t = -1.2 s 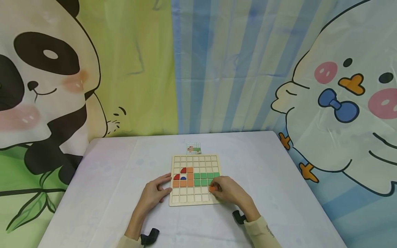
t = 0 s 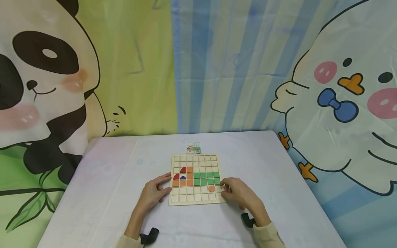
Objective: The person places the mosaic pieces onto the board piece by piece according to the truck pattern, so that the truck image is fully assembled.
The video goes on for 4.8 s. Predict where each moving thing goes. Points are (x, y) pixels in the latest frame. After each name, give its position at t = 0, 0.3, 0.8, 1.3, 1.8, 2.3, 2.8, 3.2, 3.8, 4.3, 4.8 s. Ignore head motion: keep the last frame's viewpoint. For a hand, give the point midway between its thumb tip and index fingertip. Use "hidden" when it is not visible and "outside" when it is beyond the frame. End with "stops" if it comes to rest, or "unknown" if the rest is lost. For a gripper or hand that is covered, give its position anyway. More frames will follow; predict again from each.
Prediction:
round orange mosaic piece: hidden hidden hidden (247, 204) (243, 206) (243, 206) (243, 205) (242, 202) (238, 196) (232, 194) (227, 191)
right hand: (219, 191) (228, 196) (237, 203) (239, 206) (241, 209) (241, 210) (241, 210) (240, 205) (235, 200) (229, 197) (225, 195)

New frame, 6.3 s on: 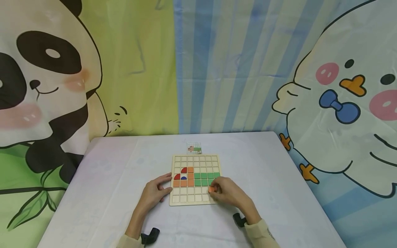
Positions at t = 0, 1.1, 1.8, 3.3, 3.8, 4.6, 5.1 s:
round orange mosaic piece: (212, 189) (205, 189) stops

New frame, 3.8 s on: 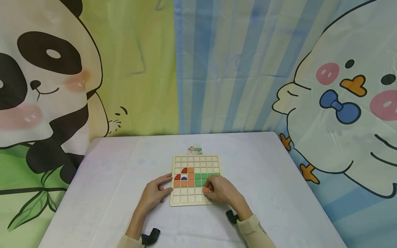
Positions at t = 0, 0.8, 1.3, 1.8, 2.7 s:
round orange mosaic piece: (205, 190) (205, 190) (204, 189) (198, 189) (188, 190)
right hand: (204, 192) (204, 193) (202, 193) (197, 191) (186, 192)

